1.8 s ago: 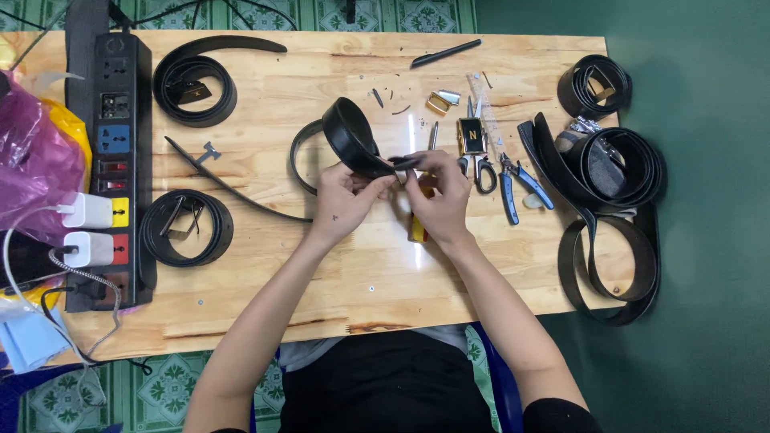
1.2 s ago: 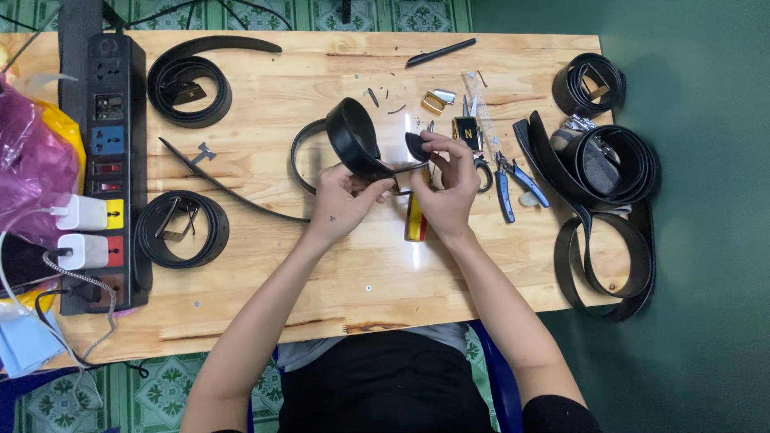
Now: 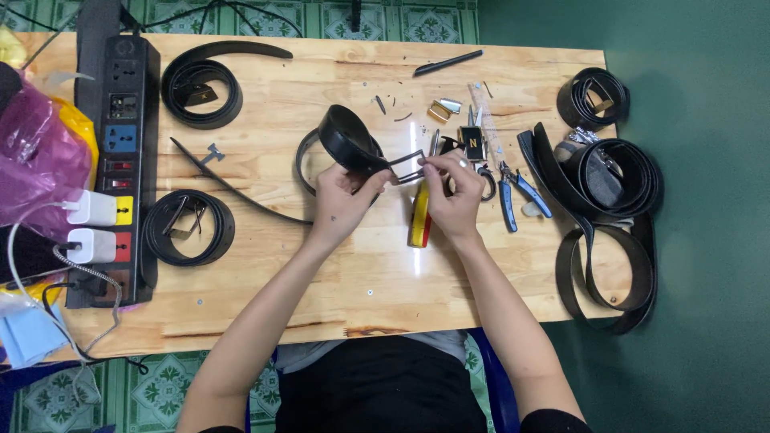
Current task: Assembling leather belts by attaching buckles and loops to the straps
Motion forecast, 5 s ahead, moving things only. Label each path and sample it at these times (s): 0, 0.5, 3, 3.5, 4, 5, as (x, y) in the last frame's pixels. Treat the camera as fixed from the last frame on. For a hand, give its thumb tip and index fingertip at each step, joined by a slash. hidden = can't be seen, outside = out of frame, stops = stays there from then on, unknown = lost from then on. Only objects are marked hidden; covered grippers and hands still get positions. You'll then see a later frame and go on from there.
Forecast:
left hand: (390, 172)/(382, 165) (396, 190)/(398, 214) unknown
right hand: (427, 164)/(417, 163) (442, 154)/(436, 146) (425, 165)/(422, 160) (427, 170)/(426, 163) (424, 170)/(438, 145) (418, 177)/(434, 143)

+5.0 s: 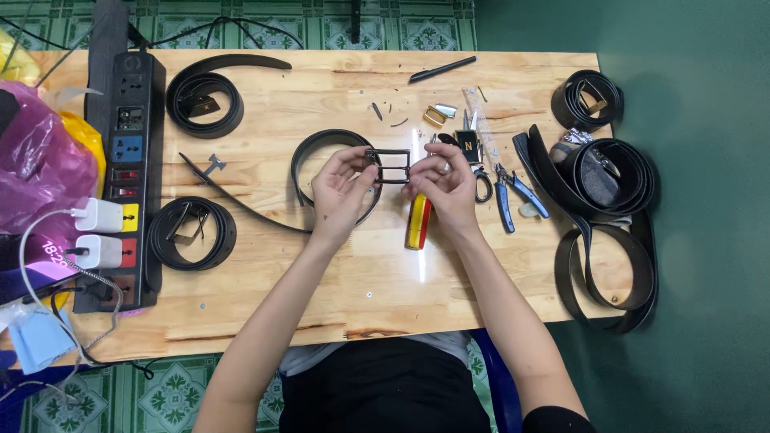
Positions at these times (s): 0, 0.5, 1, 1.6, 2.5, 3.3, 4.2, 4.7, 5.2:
rectangular metal pin buckle: (391, 166) (396, 171) (399, 171) (401, 173) (401, 174) (406, 180) (397, 169) (392, 182) (359, 164)
left hand: (373, 168)/(367, 148) (381, 171)/(374, 151) (382, 172)/(378, 152) (382, 174)/(380, 154) (379, 171)/(382, 156) (388, 177)/(390, 159) (386, 179)/(382, 155) (399, 187)/(397, 156) (365, 164)/(351, 141)
right hand: (411, 180)/(426, 147) (414, 176)/(427, 150) (411, 177)/(421, 151) (415, 175)/(424, 150) (412, 177)/(430, 149) (404, 184)/(420, 155) (416, 173)/(418, 156) (409, 180)/(407, 169) (473, 146)/(467, 142)

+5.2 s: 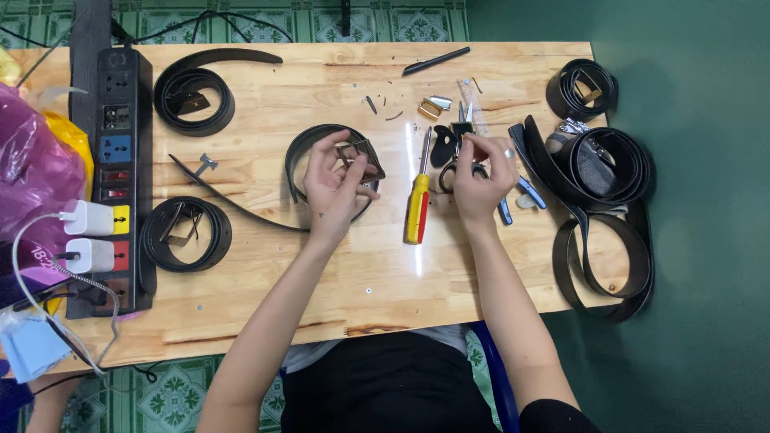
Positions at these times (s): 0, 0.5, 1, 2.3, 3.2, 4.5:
rectangular metal pin buckle: (355, 158) (369, 167) (379, 170) (377, 157) (390, 157) (387, 164)
small black leather tab: (443, 146) (452, 148) (443, 145) (386, 172) (384, 165) (388, 166)
left hand: (361, 157)/(346, 134) (364, 160)/(358, 139) (371, 163)/(371, 141) (376, 165)/(384, 153) (389, 179)/(392, 170) (381, 174)/(366, 153)
right hand: (470, 137)/(465, 133) (470, 136)/(470, 121) (455, 140)/(462, 133) (389, 184)/(397, 184) (397, 178)/(406, 178) (390, 185)/(403, 165)

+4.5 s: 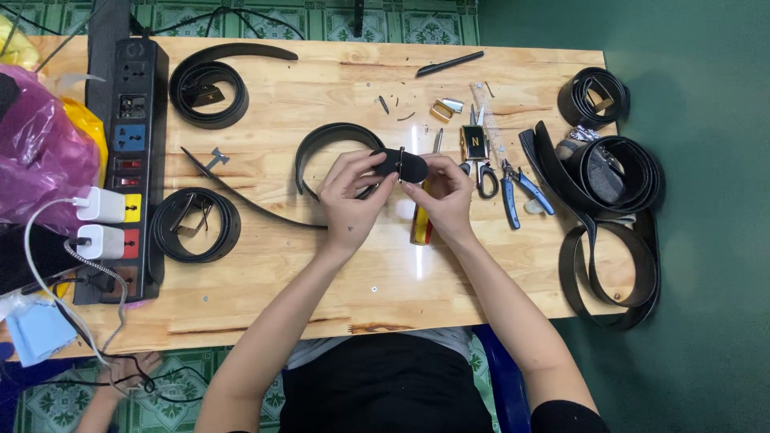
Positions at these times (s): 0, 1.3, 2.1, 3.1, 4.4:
rectangular metal pin buckle: (401, 164) (410, 163) (404, 195) (398, 195) (398, 188)
small black leather tab: (403, 165) (400, 168) (399, 174) (396, 171) (387, 169)
left hand: (395, 173)/(382, 151) (393, 177)/(383, 145) (391, 167)/(391, 150) (391, 166)/(388, 150) (380, 162)/(381, 148)
right hand: (402, 185)/(416, 165) (406, 177)/(411, 165) (411, 175)/(409, 165) (399, 184)/(404, 159) (513, 165)/(506, 156)

